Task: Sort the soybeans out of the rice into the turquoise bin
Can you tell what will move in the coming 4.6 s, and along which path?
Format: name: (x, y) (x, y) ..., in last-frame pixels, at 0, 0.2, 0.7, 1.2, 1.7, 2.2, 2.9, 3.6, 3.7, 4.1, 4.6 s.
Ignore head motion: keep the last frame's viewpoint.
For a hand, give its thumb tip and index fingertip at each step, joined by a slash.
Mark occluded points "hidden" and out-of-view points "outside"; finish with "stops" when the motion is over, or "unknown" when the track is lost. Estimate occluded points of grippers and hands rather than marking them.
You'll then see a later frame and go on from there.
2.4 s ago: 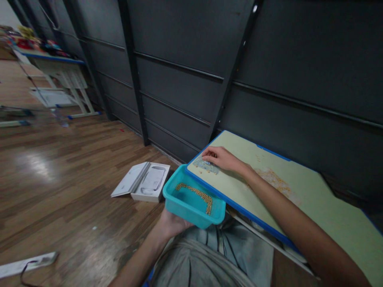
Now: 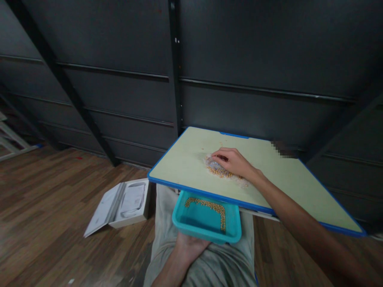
clear plastic protractor: (216, 164) (215, 166) (213, 167) (211, 171) (210, 173) (209, 175) (209, 175) (209, 186) (209, 187) (211, 175) (217, 167)
right hand: (213, 158)/(209, 161) (212, 158)/(208, 162) (210, 161)/(206, 164) (208, 163)/(205, 167) (206, 166)/(204, 169) (205, 169)/(201, 172) (204, 167)/(202, 171) (203, 178)/(202, 179) (202, 180)/(202, 181) (206, 168)/(205, 170) (213, 160)/(211, 162)

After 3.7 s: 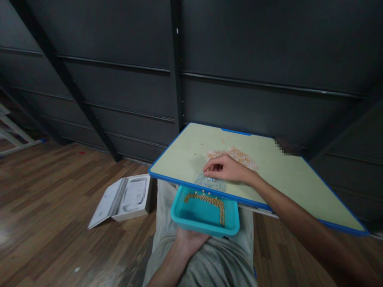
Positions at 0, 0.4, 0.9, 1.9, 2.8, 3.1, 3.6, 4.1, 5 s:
clear plastic protractor: (210, 183) (212, 171) (218, 163) (215, 165) (211, 171) (210, 174) (208, 182) (215, 165) (216, 165)
left hand: (197, 200)/(207, 190) (198, 205)/(208, 194) (196, 205)/(206, 198) (198, 206)/(208, 195) stops
right hand: (203, 176)/(203, 177) (207, 164)/(206, 167) (214, 156)/(212, 159) (210, 156)/(208, 160) (206, 164)/(204, 167) (204, 166)/(202, 169) (201, 177)/(201, 177) (212, 160)/(209, 162) (211, 158)/(209, 160)

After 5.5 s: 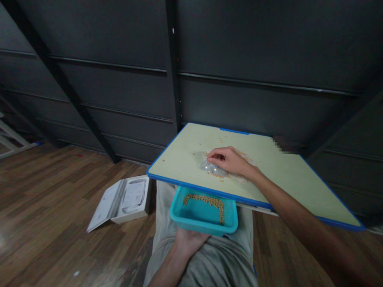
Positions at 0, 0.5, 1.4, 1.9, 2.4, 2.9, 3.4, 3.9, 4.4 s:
turquoise plastic bin: (203, 210) (204, 211) (204, 211) (204, 210) (204, 210) (202, 212) (173, 207) (168, 199) (171, 200)
clear plastic protractor: (213, 167) (212, 171) (210, 182) (213, 164) (204, 181) (210, 158) (205, 140) (182, 163) (179, 155)
left hand: (198, 202)/(207, 194) (199, 202)/(207, 194) (195, 199)/(206, 191) (192, 199)/(209, 195) (195, 199)/(207, 195) (192, 203)/(206, 198) (162, 206)/(176, 196) (157, 196)/(172, 190) (158, 196)/(175, 191)
right hand: (207, 160)/(206, 163) (206, 164)/(205, 167) (202, 177)/(204, 177) (210, 159)/(209, 160) (197, 174)/(197, 176) (202, 149)/(202, 150) (199, 135)/(202, 138) (177, 156)/(178, 159) (174, 147)/(173, 150)

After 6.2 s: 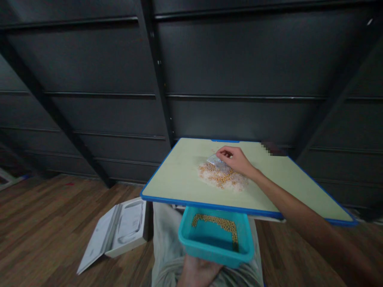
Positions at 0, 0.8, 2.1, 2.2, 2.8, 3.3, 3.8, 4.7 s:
clear plastic protractor: (217, 161) (213, 174) (215, 174) (216, 173) (214, 178) (214, 181) (214, 186) (213, 186)
left hand: (205, 234)/(211, 220) (204, 227)/(209, 216) (200, 220)/(213, 221) (201, 221)/(211, 222) (199, 221)/(210, 223) (202, 221)/(213, 220) (202, 220)/(212, 218) (205, 223)/(213, 221)
right hand: (217, 154)/(216, 158) (211, 169)/(210, 174) (213, 167)/(213, 171) (212, 166)/(213, 170) (211, 171)/(210, 175) (208, 174)/(208, 177) (208, 178)/(208, 182) (207, 177)/(207, 181)

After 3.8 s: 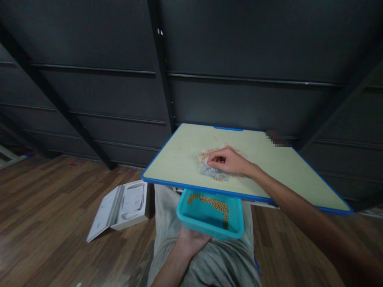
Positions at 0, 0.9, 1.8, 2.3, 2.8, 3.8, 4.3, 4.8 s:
clear plastic protractor: (214, 172) (213, 172) (211, 178) (210, 182) (216, 165) (216, 161) (215, 164) (213, 169)
right hand: (208, 164)/(208, 168) (207, 164)/(207, 168) (204, 171)/(204, 174) (203, 175)/(203, 178) (211, 159)/(210, 163) (212, 155)/(212, 159) (210, 157)/(208, 160) (206, 163)/(206, 166)

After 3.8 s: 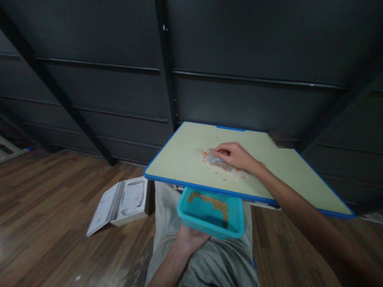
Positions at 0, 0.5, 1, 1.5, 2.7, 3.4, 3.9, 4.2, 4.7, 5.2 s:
clear plastic protractor: (217, 160) (216, 163) (214, 168) (210, 180) (218, 177) (227, 145) (244, 137) (240, 138) (235, 141) (237, 141)
right hand: (214, 154)/(213, 158) (211, 156)/(209, 159) (208, 162)/(207, 165) (203, 174)/(202, 175) (212, 172)/(219, 171) (224, 138)/(226, 143) (244, 129)/(244, 132) (241, 131)/(242, 135) (236, 134)/(238, 139) (240, 136)/(238, 139)

